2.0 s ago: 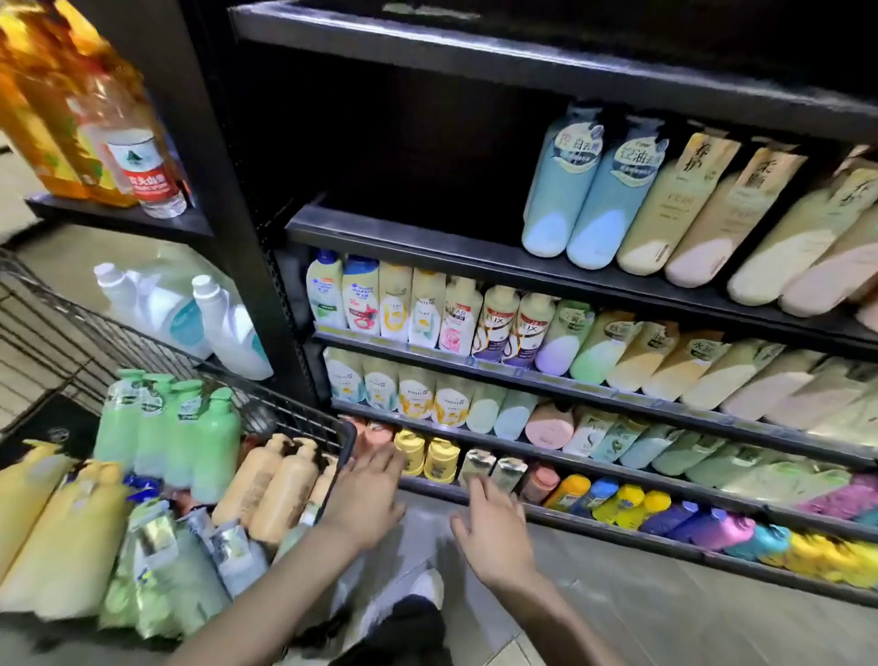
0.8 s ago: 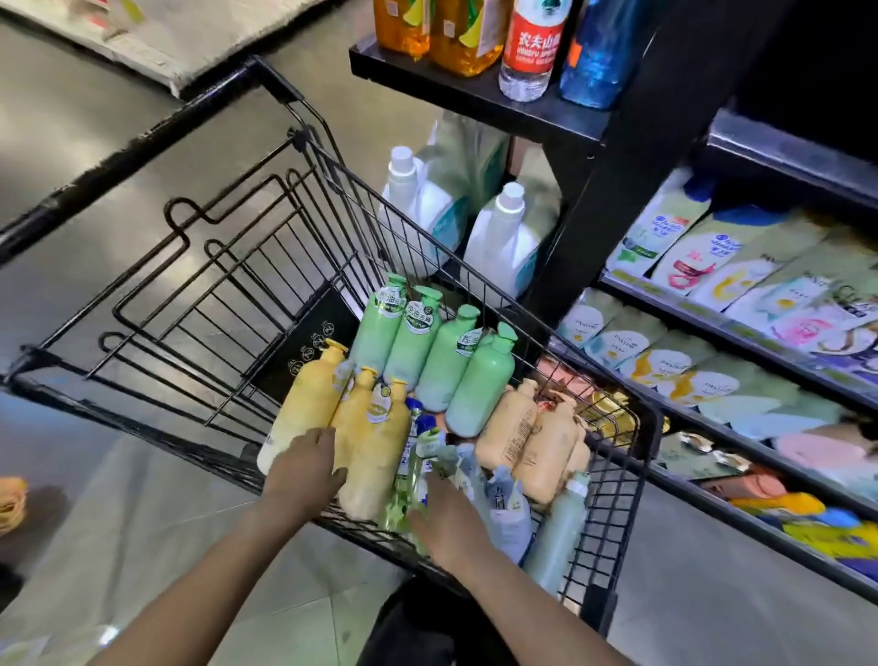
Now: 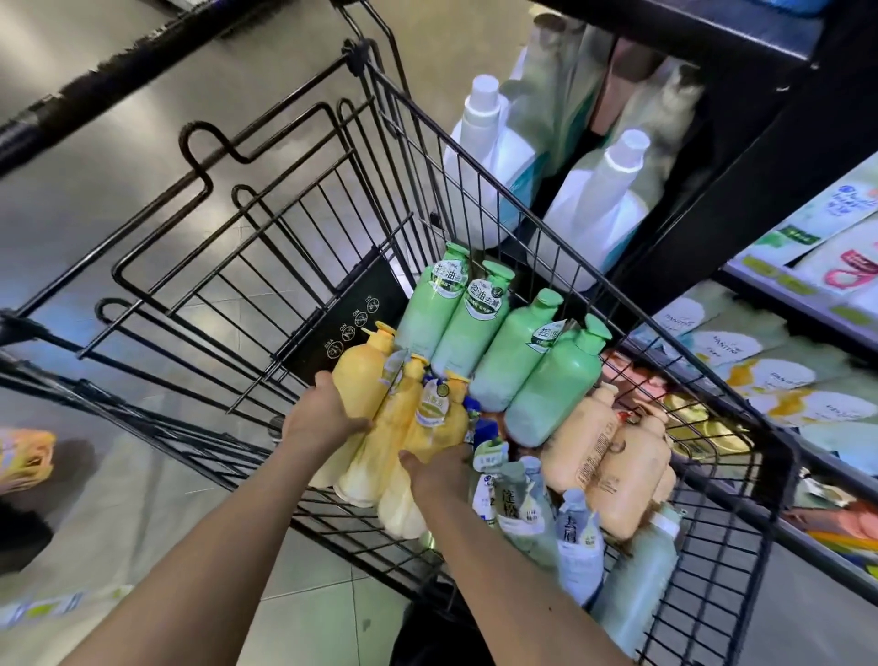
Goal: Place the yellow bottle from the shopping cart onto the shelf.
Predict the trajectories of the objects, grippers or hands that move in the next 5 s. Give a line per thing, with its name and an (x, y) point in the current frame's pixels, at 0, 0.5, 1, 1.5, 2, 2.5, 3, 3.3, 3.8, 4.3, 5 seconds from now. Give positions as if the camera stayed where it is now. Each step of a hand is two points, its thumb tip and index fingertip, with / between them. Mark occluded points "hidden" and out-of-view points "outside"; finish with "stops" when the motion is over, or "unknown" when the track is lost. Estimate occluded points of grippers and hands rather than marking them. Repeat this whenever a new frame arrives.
yellow pump bottle: (353, 395) (393, 404) (871, 471) outside outside outside outside outside outside outside outside
yellow pump bottle: (427, 446) (470, 453) outside outside outside outside outside outside outside outside outside
left hand: (374, 424)/(331, 386) (432, 423)/(385, 361) outside/(813, 401) outside unknown
right hand: (403, 449)/(461, 451) (456, 455)/(502, 434) outside outside outside outside outside outside outside outside outside

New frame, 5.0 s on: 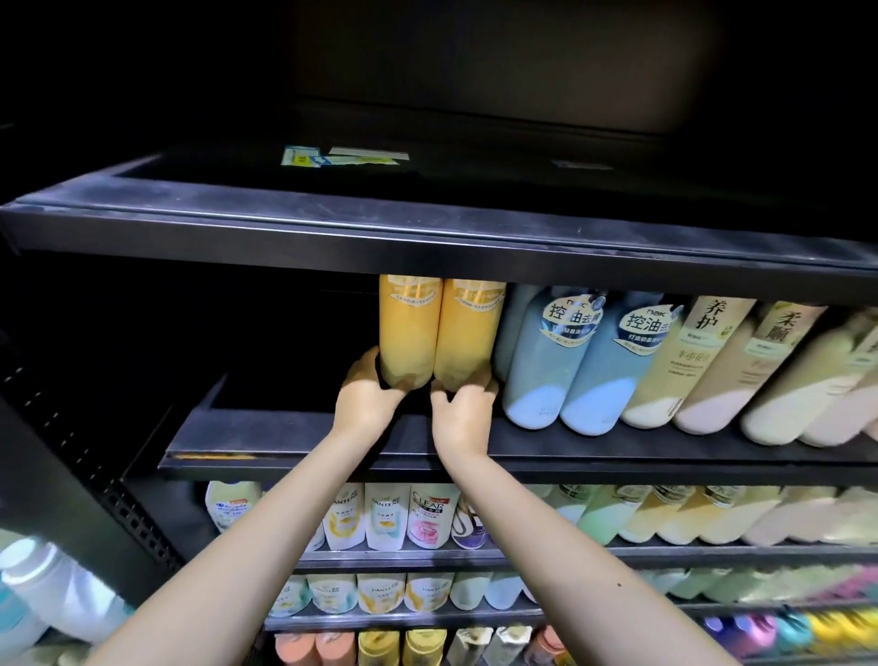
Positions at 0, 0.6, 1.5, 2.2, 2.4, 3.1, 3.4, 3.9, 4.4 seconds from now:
left hand: (413, 380)/(386, 347) outside/(373, 659) outside outside outside outside outside outside outside
right hand: (443, 392)/(453, 407) outside/(470, 654) outside outside outside outside outside outside outside

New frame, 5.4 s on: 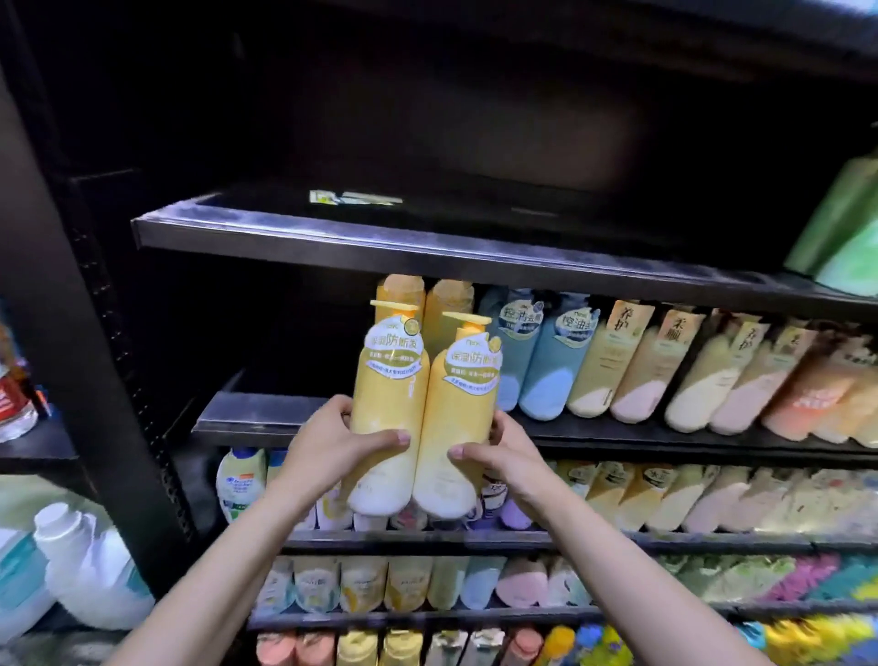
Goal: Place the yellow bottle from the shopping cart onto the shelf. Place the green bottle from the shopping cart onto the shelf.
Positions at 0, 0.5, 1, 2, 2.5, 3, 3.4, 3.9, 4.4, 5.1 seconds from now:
yellow pump bottle: (387, 412) (394, 363) (393, 353) stops
yellow pump bottle: (457, 419) (453, 367) (447, 356) stops
left hand: (411, 438)/(373, 414) (413, 390)/(377, 361) (412, 381)/(372, 357) (405, 396)/(370, 371) (401, 400)/(375, 370) (409, 594)/(392, 529) outside outside outside outside
right hand: (450, 459)/(457, 414) (441, 406)/(458, 367) (438, 389)/(455, 374) (432, 402)/(466, 381) (433, 400)/(471, 381) (463, 596)/(472, 551) outside outside outside outside

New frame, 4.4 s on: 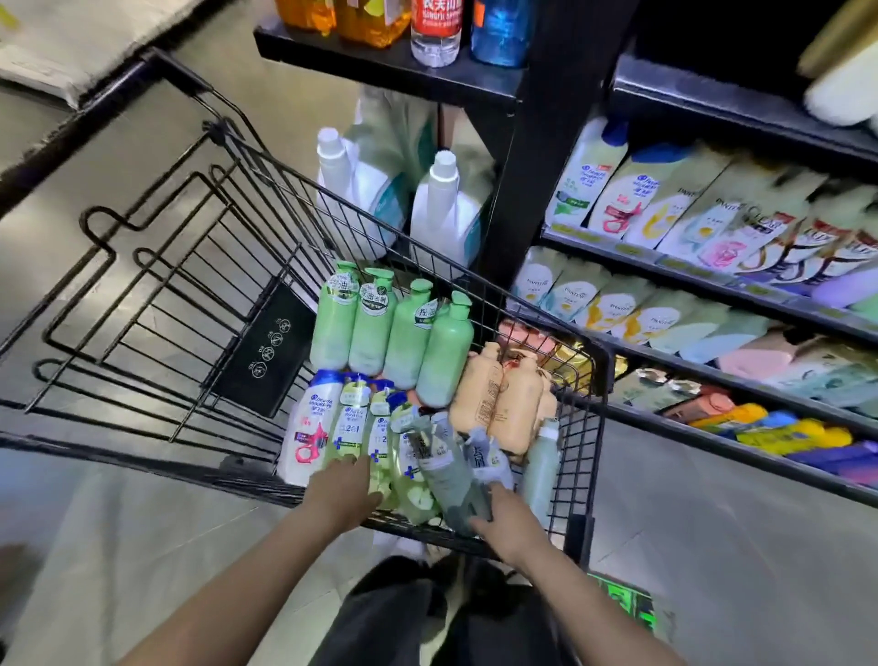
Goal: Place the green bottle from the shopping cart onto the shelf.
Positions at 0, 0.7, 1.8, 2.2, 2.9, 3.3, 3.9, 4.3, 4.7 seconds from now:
green apple shampoo bottle with blue pump: (379, 446) (379, 446) (380, 441) (396, 438) (509, 417) (710, 467) outside outside outside
gray-green pump bottle: (450, 477) (434, 460) (444, 471) (477, 465) (579, 468) (795, 532) outside outside outside
left hand: (382, 489)/(366, 455) (367, 449)/(355, 435) (413, 453)/(391, 439) (423, 444)/(396, 436) (520, 404)/(517, 386) (746, 440)/(733, 424) outside outside outside
right hand: (464, 516)/(480, 496) (422, 463)/(422, 444) (437, 491)/(455, 465) (464, 482)/(482, 461) (571, 479)/(582, 454) (790, 543)/(774, 503) outside outside outside

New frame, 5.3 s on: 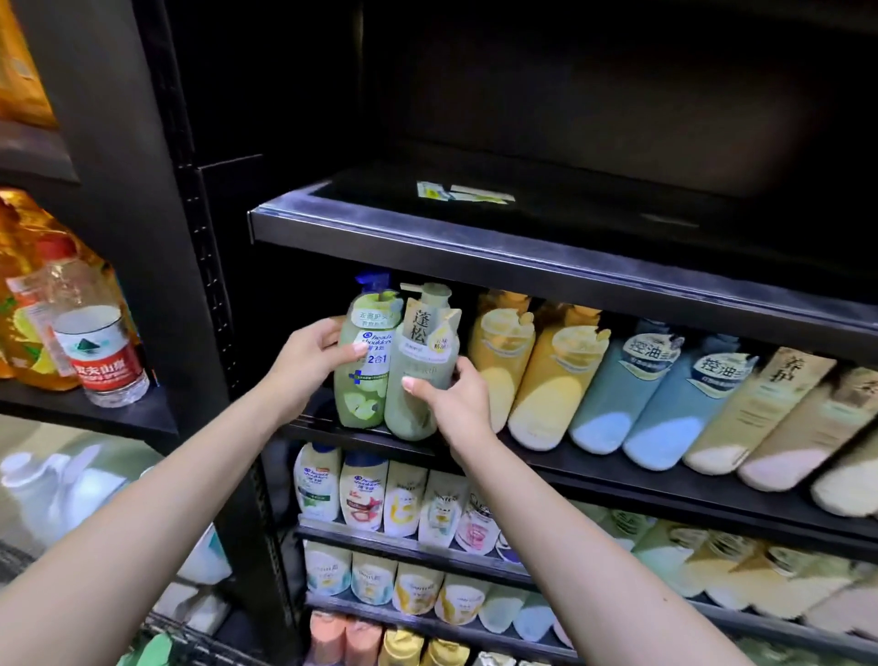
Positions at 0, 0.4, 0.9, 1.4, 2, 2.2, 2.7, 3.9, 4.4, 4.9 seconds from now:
left hand: (366, 352)/(367, 333) (359, 349)/(364, 337) (366, 376)/(351, 357) (354, 406)/(333, 371) outside outside outside outside outside outside
right hand: (401, 383)/(428, 362) (402, 383)/(435, 370) (404, 395)/(437, 384) (379, 431)/(419, 402) outside outside outside outside outside outside

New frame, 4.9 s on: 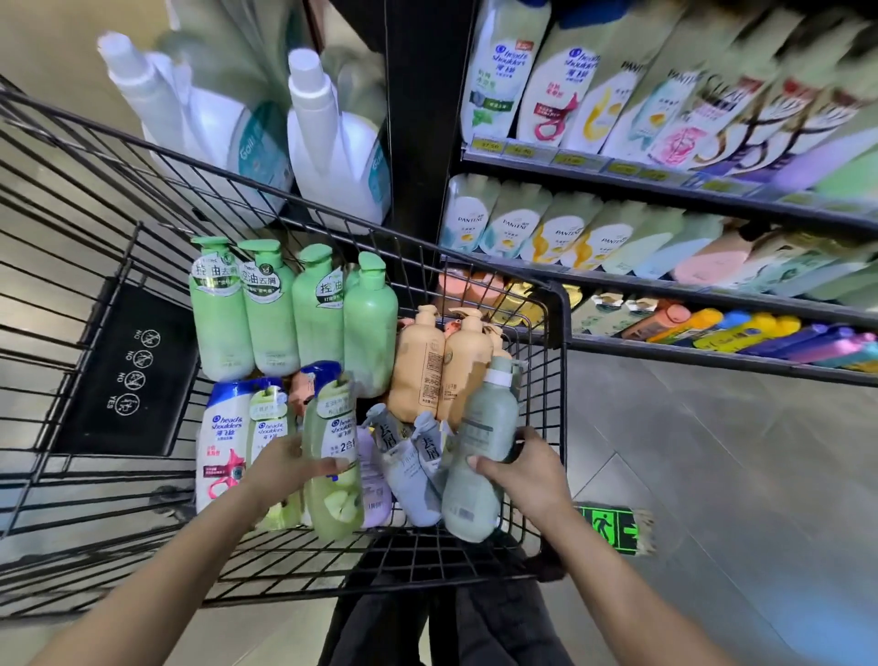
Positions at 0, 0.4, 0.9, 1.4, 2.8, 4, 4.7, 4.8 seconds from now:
green apple shampoo bottle with blue pump: (332, 456) (424, 427) (802, 211) outside outside outside outside outside
gray-green pump bottle: (480, 450) (550, 440) outside outside outside outside outside outside
left hand: (353, 468)/(338, 450) (441, 462)/(429, 417) outside/(780, 206) outside outside outside outside outside
right hand: (471, 458)/(503, 440) (565, 470)/(559, 415) outside outside outside outside outside outside

